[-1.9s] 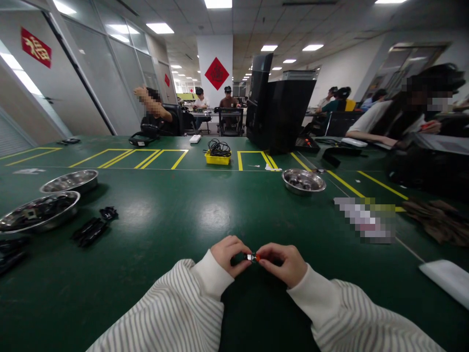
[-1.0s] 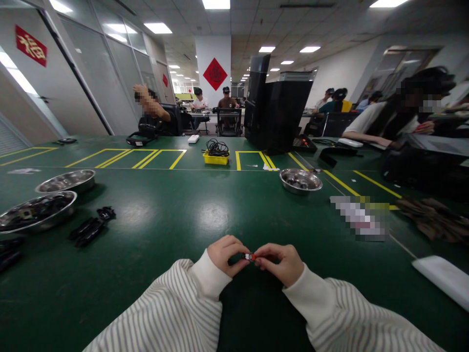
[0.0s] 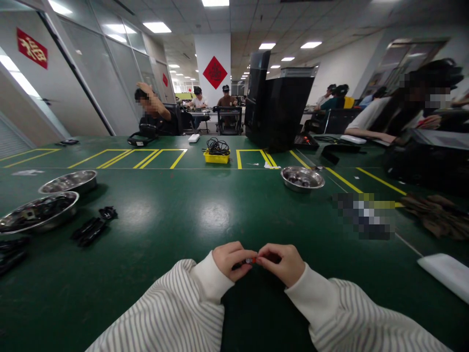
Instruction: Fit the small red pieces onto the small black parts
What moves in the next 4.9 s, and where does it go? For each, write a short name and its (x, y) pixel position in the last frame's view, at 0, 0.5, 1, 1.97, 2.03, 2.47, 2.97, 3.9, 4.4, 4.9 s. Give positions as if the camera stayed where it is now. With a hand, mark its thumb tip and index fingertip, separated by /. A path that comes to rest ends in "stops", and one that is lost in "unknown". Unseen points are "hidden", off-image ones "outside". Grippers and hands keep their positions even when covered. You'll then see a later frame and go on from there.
small red plastic piece: (254, 259) (198, 212) hidden hidden hidden hidden (144, 211) (260, 264) stops
small black and metal switch part: (248, 261) (193, 214) (148, 209) (159, 209) (160, 209) (164, 209) (165, 210) (165, 210) (165, 210) (179, 207)
left hand: (249, 264)/(256, 256) (197, 215)/(198, 210) (150, 205)/(146, 204) unknown
right hand: (256, 259)/(258, 262) (260, 258)/(260, 264) (259, 261)/(259, 268) (259, 261)/(258, 267) (259, 261)/(258, 267) (258, 263)/(258, 268) (259, 263)/(258, 268) (270, 241)/(267, 247) (267, 244)/(266, 250) (266, 245)/(265, 252)

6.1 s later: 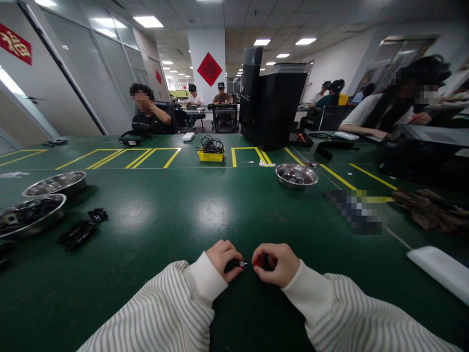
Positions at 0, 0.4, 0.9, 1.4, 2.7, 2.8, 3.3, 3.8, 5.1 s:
small black and metal switch part: (243, 264) (242, 263) (242, 257) (243, 258) (243, 260) (243, 260) hidden hidden (151, 212)
left hand: (240, 266)/(242, 261) (239, 265)/(242, 260) (238, 262)/(242, 256) (241, 264)/(243, 258) (243, 265)/(244, 258) (243, 265)/(244, 257) (220, 238)/(224, 230) (142, 207)/(140, 205) (156, 208)/(152, 205)
right hand: (257, 270)/(253, 266) (258, 261)/(248, 249) (254, 263)/(249, 249) (252, 264)/(247, 258) (252, 263)/(250, 262) (252, 263)/(250, 262) (255, 258)/(247, 256) (255, 261)/(247, 262) (255, 264)/(246, 266)

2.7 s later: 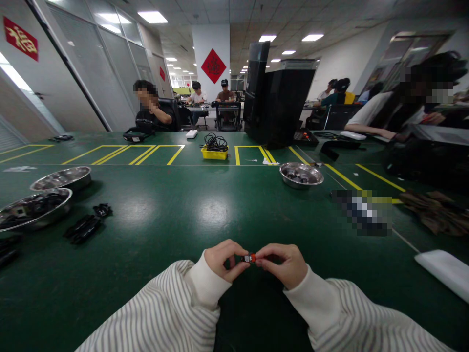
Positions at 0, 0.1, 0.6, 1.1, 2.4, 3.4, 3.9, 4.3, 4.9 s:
small black and metal switch part: (247, 258) (247, 258) hidden hidden (154, 209) (156, 208) (156, 208) (156, 208) (154, 203)
left hand: (247, 264)/(247, 257) (246, 263)/(247, 256) (223, 235)/(227, 228) (146, 203)/(144, 201) (159, 205)/(156, 201) (146, 201)/(147, 200) (257, 264)/(264, 269) (252, 269)/(255, 256) (160, 202)/(160, 197)
right hand: (256, 262)/(254, 261) (256, 261)/(253, 261) (258, 257)/(250, 254) (258, 260)/(250, 260) (258, 263)/(249, 265) (257, 263)/(249, 265) (265, 249)/(258, 249) (263, 250)/(256, 251) (254, 268)/(249, 261)

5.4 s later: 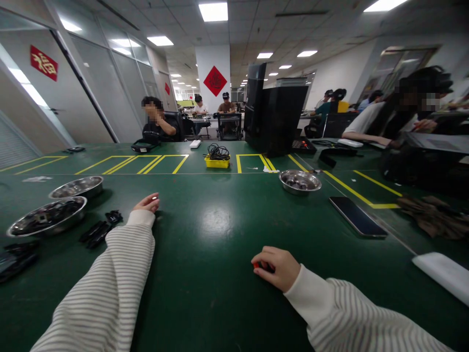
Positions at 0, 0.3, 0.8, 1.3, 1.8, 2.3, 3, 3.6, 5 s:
small red plastic piece: (256, 266) (257, 259) (257, 258) (258, 257) (254, 260) (253, 260) (253, 260) (254, 263) (162, 206)
small black and metal switch part: (156, 202) (215, 237) (240, 263) (242, 261) (245, 258) (247, 259) (247, 260) (247, 263) (159, 205)
left hand: (164, 198)/(161, 196) (216, 243)/(225, 232) (244, 275)/(244, 255) (240, 265)/(241, 262) (243, 265)/(247, 259) (246, 265)/(248, 259) (247, 267)/(249, 260) (250, 268)/(255, 258) (160, 204)/(156, 197)
right hand: (257, 269)/(253, 265) (259, 263)/(254, 259) (261, 261)/(251, 253) (260, 261)/(256, 259) (257, 264)/(251, 259) (258, 264)/(252, 259) (257, 262)/(252, 260) (256, 264)/(254, 266) (257, 257)/(255, 261)

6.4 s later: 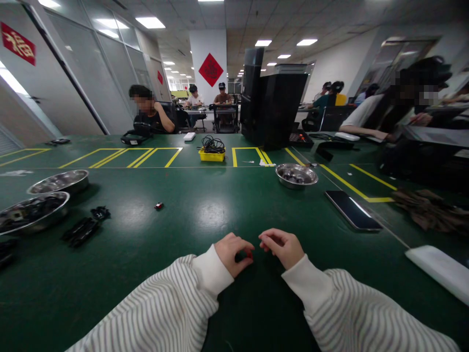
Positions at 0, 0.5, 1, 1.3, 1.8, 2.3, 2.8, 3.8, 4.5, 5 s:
small black and metal switch part: (159, 206) (159, 206) (178, 211) (190, 215) (233, 255) (242, 257) stops
left hand: (251, 260)/(254, 253) (212, 223)/(208, 209) (164, 207)/(166, 203) (190, 216)/(193, 211) (231, 261)/(236, 247) (240, 262)/(243, 256) (241, 260)/(244, 254) (242, 261)/(245, 257) (243, 263)/(245, 257) (244, 263)/(248, 251)
right hand: (261, 237)/(259, 240) (257, 246)/(254, 249) (257, 248)/(252, 251) (251, 264)/(247, 250) (255, 259)/(249, 255) (253, 261)/(252, 257) (252, 262)/(247, 256) (250, 263)/(251, 254) (253, 262)/(248, 258) (251, 263)/(252, 259)

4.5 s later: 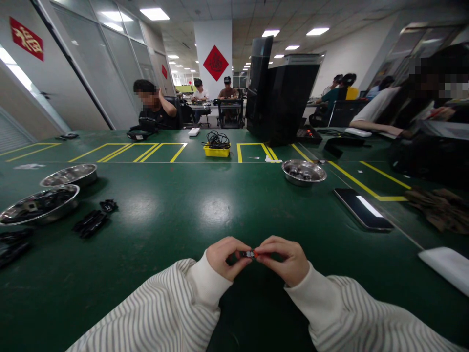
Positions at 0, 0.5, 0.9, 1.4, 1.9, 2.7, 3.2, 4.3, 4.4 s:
small black and metal switch part: (249, 254) (249, 255) (249, 255) (249, 255) (196, 224) (152, 198) hidden (147, 201) (147, 201)
left hand: (248, 258)/(250, 253) (249, 259)/(253, 246) (248, 258)/(253, 252) (248, 258)/(252, 249) (219, 220)/(222, 214) (153, 199)/(149, 191) (164, 199)/(164, 194) (239, 244)/(240, 231) (214, 218)/(213, 213)
right hand: (259, 258)/(254, 254) (257, 259)/(257, 255) (256, 259)/(256, 257) (258, 260)/(254, 256) (258, 254)/(257, 252) (258, 256)/(254, 256) (259, 255)/(254, 257) (265, 247)/(260, 246) (264, 247)/(259, 247)

